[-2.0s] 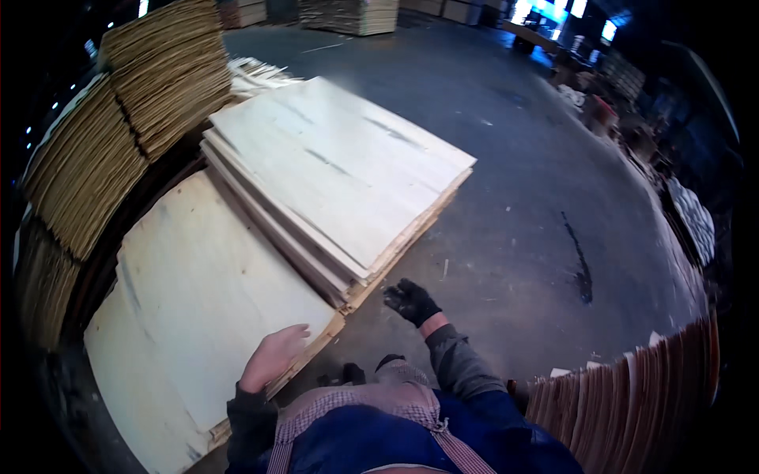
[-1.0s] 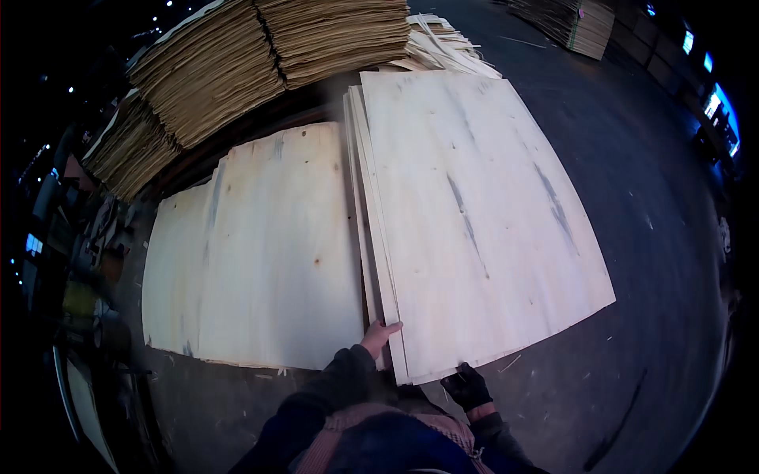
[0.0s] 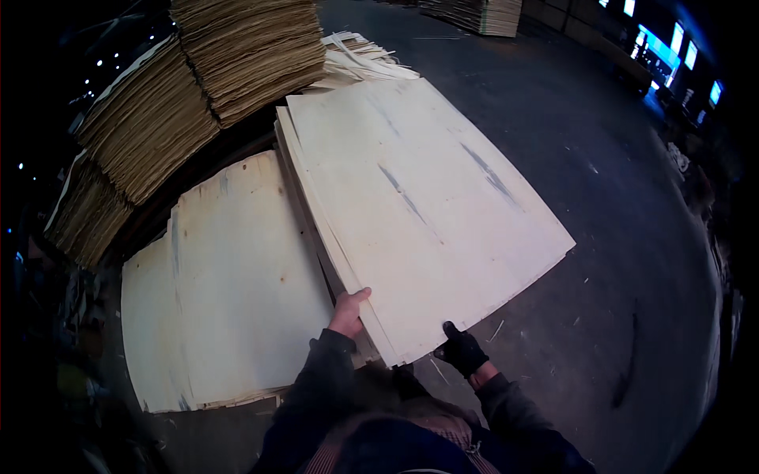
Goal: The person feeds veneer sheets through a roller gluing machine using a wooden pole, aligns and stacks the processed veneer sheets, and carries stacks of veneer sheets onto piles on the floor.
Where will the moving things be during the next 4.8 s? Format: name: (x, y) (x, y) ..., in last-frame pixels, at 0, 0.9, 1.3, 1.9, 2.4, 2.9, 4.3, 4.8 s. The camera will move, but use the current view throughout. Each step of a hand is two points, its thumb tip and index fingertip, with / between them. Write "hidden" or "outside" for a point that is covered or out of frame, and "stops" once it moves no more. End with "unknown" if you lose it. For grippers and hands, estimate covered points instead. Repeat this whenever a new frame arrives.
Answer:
bunch of pale veneer sheets with grey streaks: (421, 204) (419, 285) (421, 299) outside outside hidden hidden hidden
left hand: (368, 290)/(375, 290) (245, 393)/(241, 387) (261, 400)/(251, 391) outside/(227, 461) unknown
right hand: (447, 325)/(438, 328) (496, 334)/(492, 331) (500, 330)/(498, 325) (486, 429)/(490, 409) outside unknown

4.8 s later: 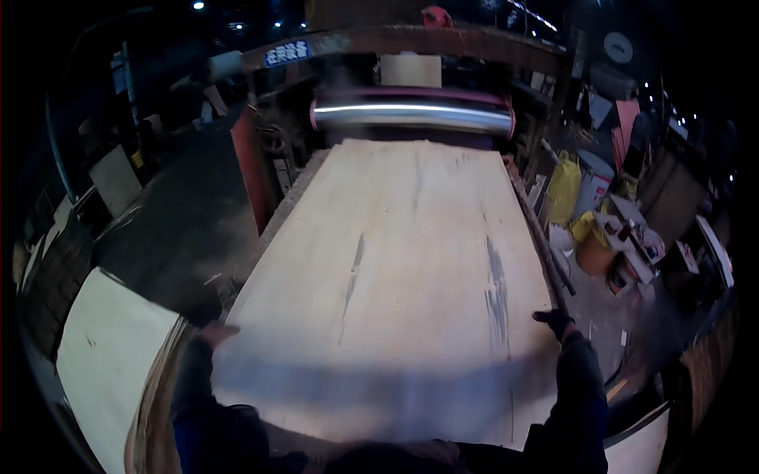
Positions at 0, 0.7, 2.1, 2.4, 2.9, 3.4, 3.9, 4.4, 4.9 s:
bunch of pale veneer sheets with grey streaks: (406, 261) (398, 250) (449, 439) (449, 439) hidden hidden hidden hidden hidden
left hand: (239, 330)/(235, 328) (243, 333)/(243, 336) outside unknown
right hand: (537, 316)/(543, 314) (543, 320)/(561, 309) outside unknown

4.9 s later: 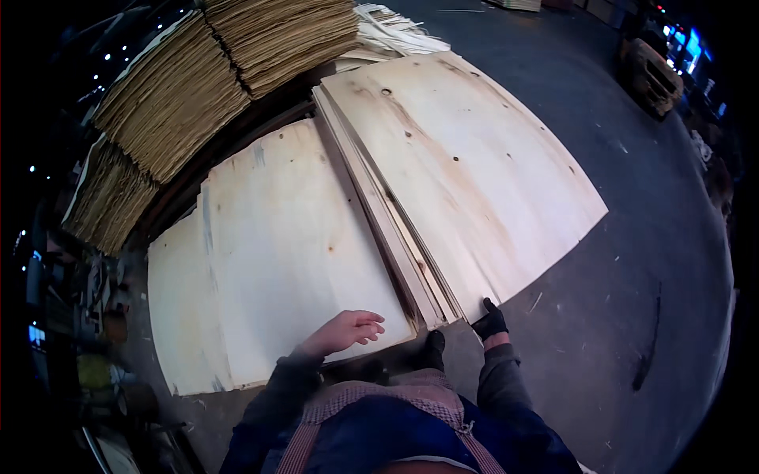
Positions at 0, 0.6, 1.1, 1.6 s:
bunch of pale veneer sheets with brown knots: (457, 166) (472, 170) (479, 176) (425, 270)
left hand: (373, 328)/(382, 320) (459, 243)/(464, 247) (457, 247)/(458, 249) (296, 364)/(298, 356)
right hand: (487, 298)/(480, 295) (517, 296)/(501, 293) (505, 305)/(495, 309) (536, 370)/(537, 360)

